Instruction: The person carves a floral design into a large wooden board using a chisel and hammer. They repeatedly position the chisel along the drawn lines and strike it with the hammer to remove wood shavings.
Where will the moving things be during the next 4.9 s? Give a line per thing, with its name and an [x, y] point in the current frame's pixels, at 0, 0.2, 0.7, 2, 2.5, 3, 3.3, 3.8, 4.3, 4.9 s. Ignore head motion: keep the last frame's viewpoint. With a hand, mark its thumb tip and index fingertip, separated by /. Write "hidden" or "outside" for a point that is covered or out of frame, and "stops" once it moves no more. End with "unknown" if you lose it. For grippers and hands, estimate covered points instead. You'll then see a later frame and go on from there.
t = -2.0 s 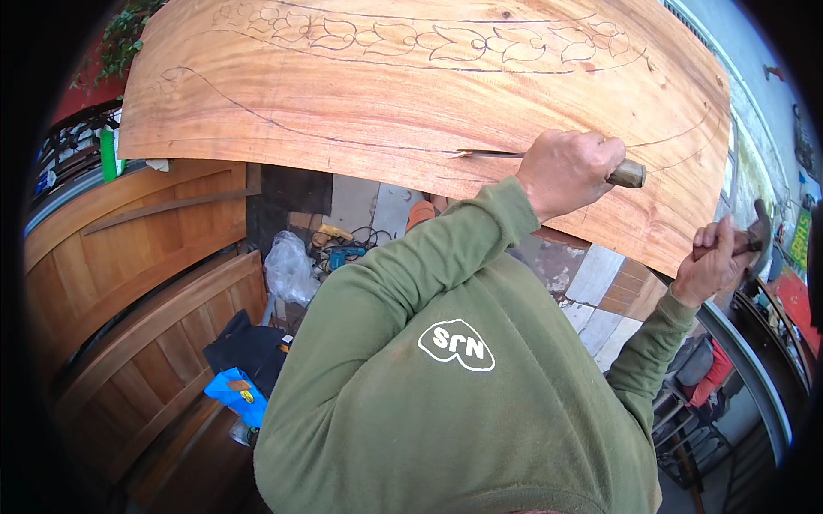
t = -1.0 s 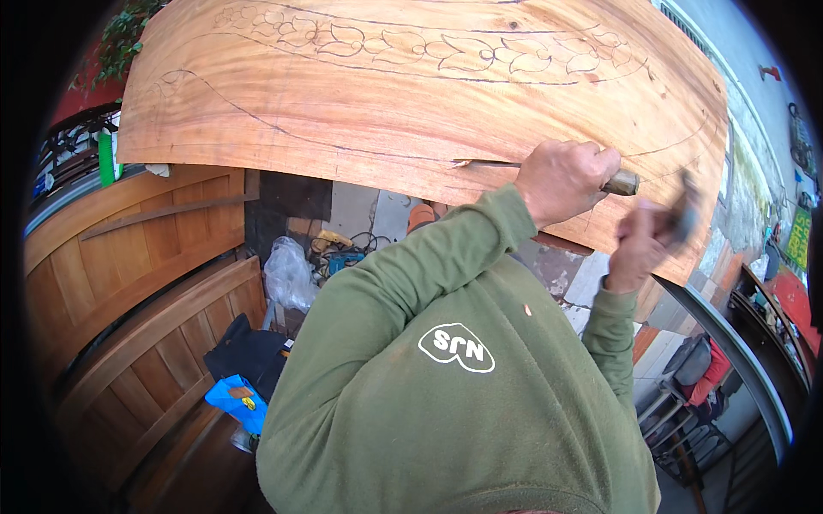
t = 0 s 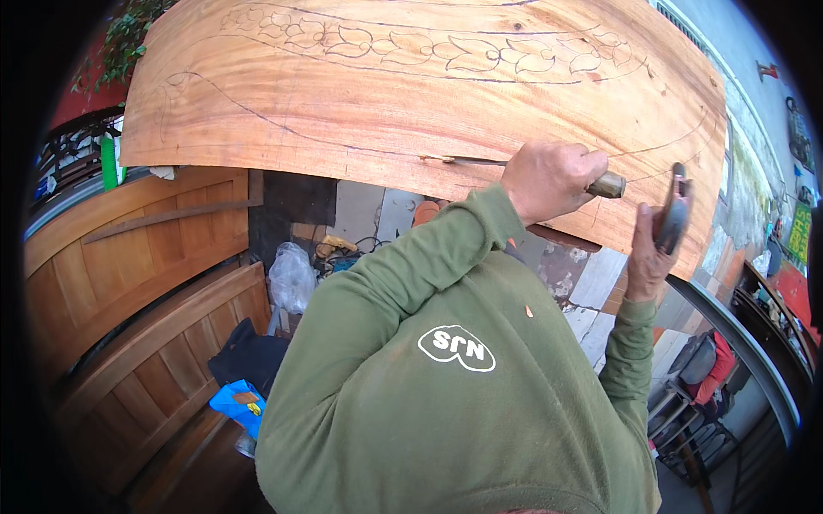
wood-handled chisel: [535, 171] [538, 172] [523, 170] [505, 164] [498, 160] [493, 158] [487, 162] [483, 162] [480, 162] [471, 157]
claw hammer: [670, 216] [723, 268] [617, 208] [622, 203] [688, 224] [728, 257] [670, 222] [721, 262] [707, 286] [740, 278]
left hand: [596, 185]/[586, 173] [593, 185]/[584, 173] [585, 184]/[577, 168] [570, 181]/[561, 166] [563, 174]/[553, 161] [557, 171]/[548, 157] [552, 178]/[546, 162] [549, 179]/[538, 165] [542, 182]/[535, 164] [533, 171]/[517, 159]
right hand: [650, 209]/[677, 193] [672, 216]/[710, 216] [612, 204]/[657, 183] [606, 200]/[654, 179] [662, 204]/[689, 197] [695, 219]/[728, 218] [641, 211]/[675, 198] [685, 234]/[704, 232] [664, 223]/[698, 224] [711, 252]/[734, 241]

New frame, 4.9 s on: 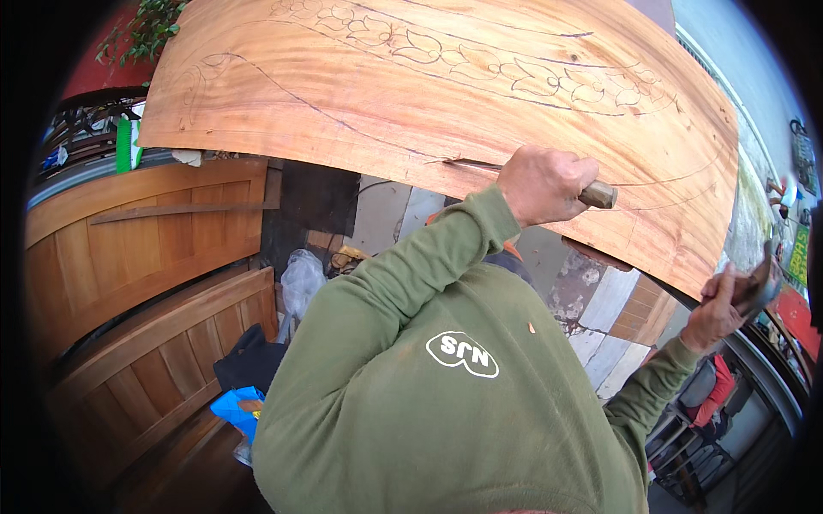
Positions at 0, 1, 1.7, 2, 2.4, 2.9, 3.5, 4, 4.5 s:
wood-handled chisel: [532, 176] [522, 173] [512, 167] [506, 170] [497, 171] [492, 168] [486, 164] [481, 166] [459, 164]
claw hammer: [754, 288] [722, 302] [669, 239] [597, 215] [588, 218] [612, 223] [713, 298] [664, 299] [557, 219]
left hand: [587, 193]/[575, 181] [578, 195]/[571, 180] [570, 185]/[560, 174] [567, 190]/[559, 176] [558, 198]/[554, 181] [551, 196]/[544, 178] [545, 190]/[538, 172] [533, 188]/[524, 171] [520, 197]/[514, 177]
right hand: [730, 267]/[748, 257] [693, 256]/[712, 259] [648, 226]/[678, 213] [589, 215]/[636, 200] [586, 219]/[634, 208] [595, 225]/[641, 210] [678, 255]/[706, 260] [617, 244]/[654, 246] [558, 225]/[605, 215]

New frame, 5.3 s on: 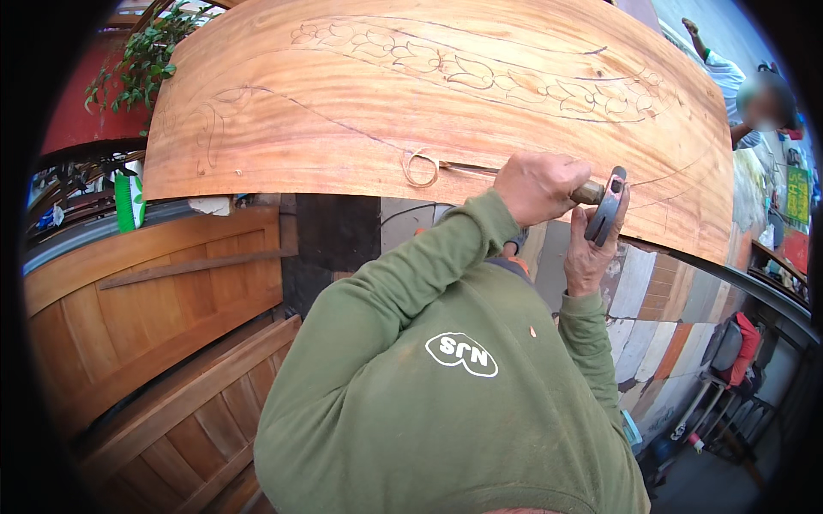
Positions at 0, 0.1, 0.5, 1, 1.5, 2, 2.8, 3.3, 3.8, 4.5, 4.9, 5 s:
wood-handled chisel: [521, 177] [517, 179] [513, 186] [503, 249] [401, 188] [309, 159] [292, 164] [307, 178] [318, 186] [318, 200] [312, 198] [311, 199]
claw hammer: [606, 211] [617, 213] [599, 219] [643, 185] [634, 181] [614, 172] [607, 152] [620, 161] [634, 173] [632, 175] [627, 171] [625, 169]
left hand: [576, 200]/[571, 184] [574, 198]/[569, 181] [561, 208]/[559, 193] [572, 280]/[554, 274] [441, 179]/[427, 161] [329, 150]/[317, 145] [327, 155]/[297, 141] [336, 172]/[309, 152] [346, 180]/[321, 157] [359, 177]/[325, 158] [354, 178]/[324, 167] [352, 177]/[322, 166]
right hand: [604, 216]/[644, 198] [597, 217]/[638, 195] [578, 222]/[617, 198] [617, 180]/[637, 170] [605, 181]/[618, 174] [589, 174]/[622, 152] [586, 163]/[624, 141] [596, 164]/[616, 147] [612, 169]/[624, 167] [610, 172]/[629, 161] [604, 173]/[628, 155] [602, 172]/[627, 153]

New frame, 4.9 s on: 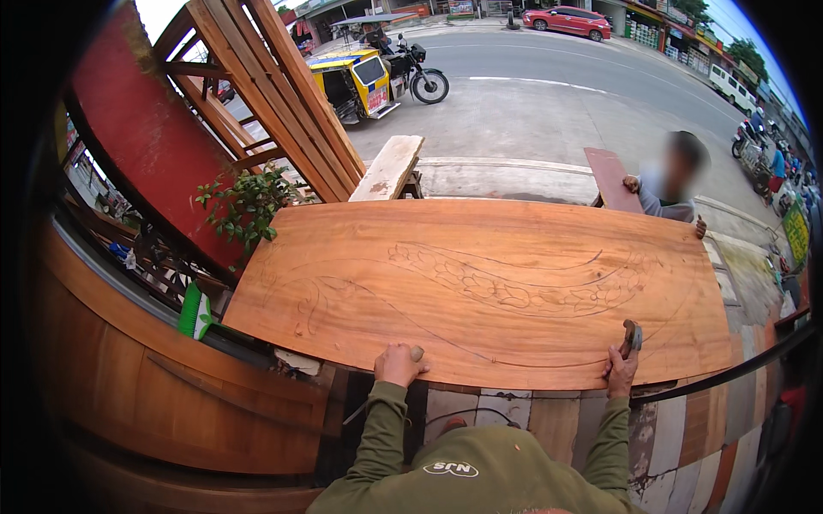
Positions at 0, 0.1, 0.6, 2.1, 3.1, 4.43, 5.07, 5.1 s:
wood-handled chisel: [392, 378] [391, 379] [389, 379] [444, 424] [556, 373] [543, 373] stops
claw hammer: [630, 339] [628, 339] [624, 341] [634, 340] [646, 410] [605, 393] [695, 397] [695, 406]
left hand: [429, 368]/[405, 357] [427, 368]/[403, 356] [422, 367]/[399, 351] [489, 418]/[491, 388] [598, 383]/[593, 371] [587, 383]/[579, 372] stops
right hand: [613, 348]/[629, 327] [612, 347]/[629, 326] [608, 349]/[613, 344] [618, 344]/[627, 337] [630, 410]/[635, 409] [600, 388]/[613, 379] [661, 387]/[681, 375] [659, 390]/[679, 379]

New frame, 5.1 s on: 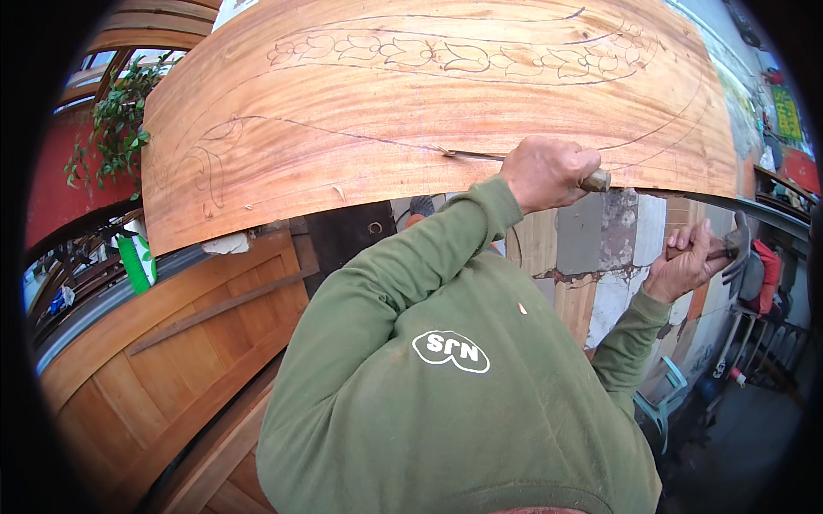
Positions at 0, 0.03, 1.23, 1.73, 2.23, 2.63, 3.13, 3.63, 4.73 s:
wood-handled chisel: [527, 164] [528, 164] [514, 163] [510, 165] [512, 165] [506, 159] [495, 159] [486, 162] [473, 153]
claw hammer: [727, 251] [725, 262] [702, 239] [715, 266] [610, 210] [687, 250] [581, 203] [583, 205] [692, 262]
left hand: [590, 187]/[578, 169] [591, 188]/[579, 170] [581, 186]/[566, 169] [574, 187]/[561, 173] [568, 187]/[556, 173] [566, 182]/[555, 166] [554, 185]/[546, 170] [546, 188]/[539, 172] [536, 175]/[526, 161]
right hand: [690, 218]/[711, 210] [687, 221]/[707, 213] [676, 220]/[691, 217] [673, 229]/[706, 225] [614, 210]/[645, 201] [646, 211]/[673, 206] [590, 205]/[623, 195] [570, 209]/[613, 186] [633, 209]/[654, 209]

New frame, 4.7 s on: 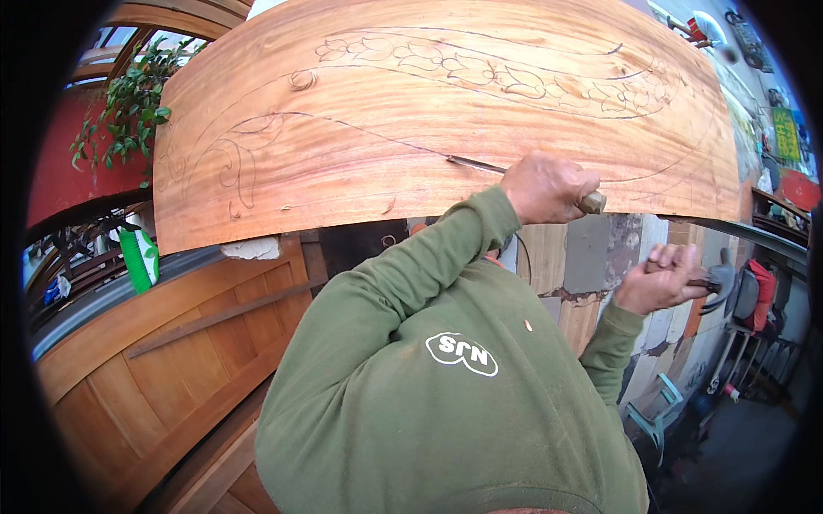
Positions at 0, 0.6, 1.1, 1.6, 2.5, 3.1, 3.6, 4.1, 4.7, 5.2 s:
wood-handled chisel: [527, 179] [517, 182] [509, 175] [504, 168] [494, 165] [491, 161] [483, 158] [472, 160] [466, 159] [455, 163]
claw hammer: [710, 281] [599, 226] [642, 232] [692, 237] [702, 239] [576, 201] [571, 200] [603, 213] [688, 262] [536, 203]
left hand: [583, 203]/[577, 190] [570, 209]/[565, 194] [571, 202]/[559, 187] [565, 193]/[555, 179] [558, 186]/[546, 172] [553, 190]/[541, 175] [545, 181]/[535, 166] [532, 182]/[524, 168] [526, 183]/[516, 171] [511, 193]/[498, 182]
right hand: [663, 236]/[679, 237] [596, 225]/[630, 209] [619, 222]/[655, 205] [664, 219]/[699, 210] [668, 220]/[685, 212] [587, 211]/[626, 195] [571, 202]/[614, 181] [587, 211]/[622, 191] [631, 218]/[673, 213] [533, 207]/[574, 185]

